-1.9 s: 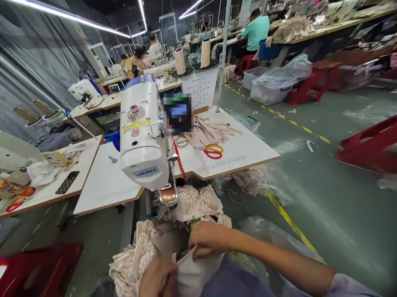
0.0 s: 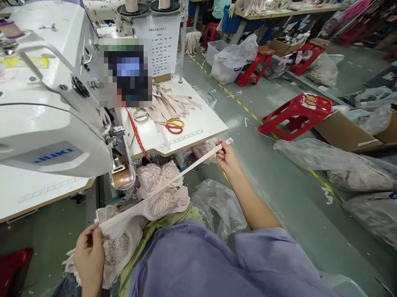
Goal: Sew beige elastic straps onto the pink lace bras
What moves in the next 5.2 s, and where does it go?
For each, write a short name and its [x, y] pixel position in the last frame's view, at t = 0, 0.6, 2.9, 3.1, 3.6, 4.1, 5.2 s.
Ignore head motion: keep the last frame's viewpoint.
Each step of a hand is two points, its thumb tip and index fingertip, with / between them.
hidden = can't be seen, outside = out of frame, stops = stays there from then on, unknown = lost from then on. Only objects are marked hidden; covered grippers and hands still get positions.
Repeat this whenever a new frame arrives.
pink lace bra: [146, 216] [148, 218] [159, 205] [154, 209] [152, 214] [148, 217] [136, 241]
beige elastic strap: [186, 172] [150, 195] [144, 222] [153, 218] [155, 218] [160, 209] [133, 221]
left hand: [98, 229]/[97, 226] [125, 226]/[130, 220] [142, 222]/[143, 229] [143, 223]/[144, 229] [145, 223]/[147, 231] [139, 222]/[145, 220] [129, 223]/[131, 227]
right hand: [220, 141]/[221, 142] [161, 197]/[163, 200] [146, 231]/[144, 221] [148, 227]/[149, 220] [151, 224]/[150, 221] [148, 207]/[150, 207] [138, 227]/[141, 235]

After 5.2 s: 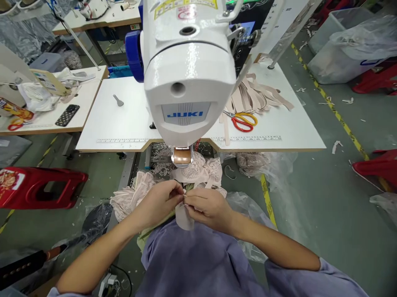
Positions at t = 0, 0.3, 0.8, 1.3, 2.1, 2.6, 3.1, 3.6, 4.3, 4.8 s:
pink lace bra: [185, 214] [186, 217] [185, 211] [192, 197] [192, 200] [192, 199] [189, 179] [182, 178] [195, 175] [197, 171]
beige elastic strap: [185, 196] [183, 199] [185, 195] [196, 181] [200, 191] [200, 181] [190, 156] [181, 156] hidden hidden
left hand: [181, 196]/[181, 200] [179, 196]/[180, 200] [183, 190]/[183, 194] [184, 190]/[186, 192] [187, 192]/[189, 190] [186, 180]/[185, 184] [168, 167]/[179, 159] [165, 163]/[180, 160] [174, 164]/[181, 159] [175, 163]/[180, 162]
right hand: [190, 203]/[190, 212] [188, 204]/[188, 212] [191, 196]/[186, 202] [196, 181]/[193, 184] [194, 191]/[190, 194] [193, 176]/[191, 179] [186, 156]/[185, 159] [190, 159]/[185, 155] unknown

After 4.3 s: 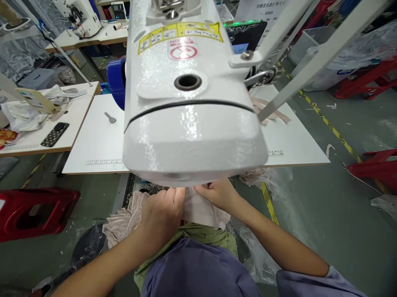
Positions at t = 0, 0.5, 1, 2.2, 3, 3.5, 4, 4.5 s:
pink lace bra: [198, 210] [200, 205] [202, 205] [190, 217] [174, 236] [179, 238] [192, 233] [201, 234]
beige elastic strap: hidden hidden hidden [213, 183] [171, 208] [169, 214] [179, 208] [178, 206]
left hand: [173, 196]/[181, 189] [174, 195]/[180, 193] [174, 196]/[182, 187] [178, 210]/[174, 196] [159, 219]/[161, 222] [165, 225]/[172, 227] [174, 211]/[173, 221] [180, 215]/[183, 224]

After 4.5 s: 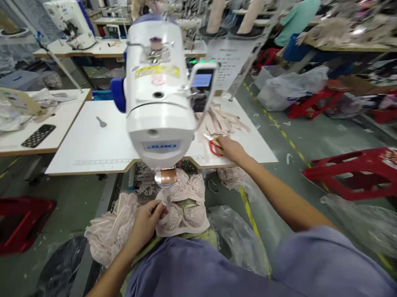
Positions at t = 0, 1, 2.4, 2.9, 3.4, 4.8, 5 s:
pink lace bra: [182, 218] [172, 219] [182, 219] [209, 204] [190, 214] [183, 187] [183, 186]
beige elastic strap: [164, 196] [165, 201] [157, 210] hidden hidden hidden hidden
red and yellow scissors: [215, 145] [186, 213] [214, 156] [218, 147] stops
left hand: [165, 203]/[167, 212] [163, 204]/[167, 211] [155, 201]/[156, 196] unknown
right hand: [218, 149]/[218, 143] [192, 219]/[186, 210] [215, 159]/[215, 155] [168, 197]/[171, 194] [186, 190]/[179, 195] [175, 158]/[178, 161] [174, 159]/[176, 160]

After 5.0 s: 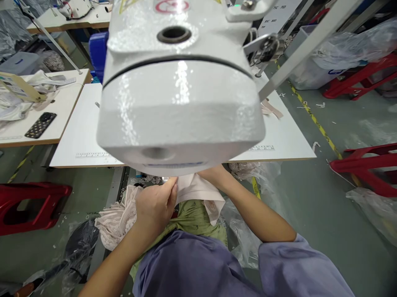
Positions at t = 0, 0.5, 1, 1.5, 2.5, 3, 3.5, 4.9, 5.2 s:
pink lace bra: [195, 191] [193, 195] [193, 203] [192, 205] [198, 240] [187, 233] [185, 242] hidden [181, 227]
beige elastic strap: hidden hidden hidden hidden [214, 239] [206, 201] hidden hidden hidden
left hand: [173, 186]/[174, 178] [169, 188]/[170, 181] [168, 189]/[174, 183] [167, 189]/[174, 183] [181, 225]/[183, 228] [183, 230]/[176, 251] [184, 232]/[185, 235] unknown
right hand: [185, 156]/[186, 158] [183, 158]/[179, 158] [189, 164]/[184, 160] [190, 167]/[184, 163] [200, 246]/[195, 255] [208, 203]/[208, 192] unknown

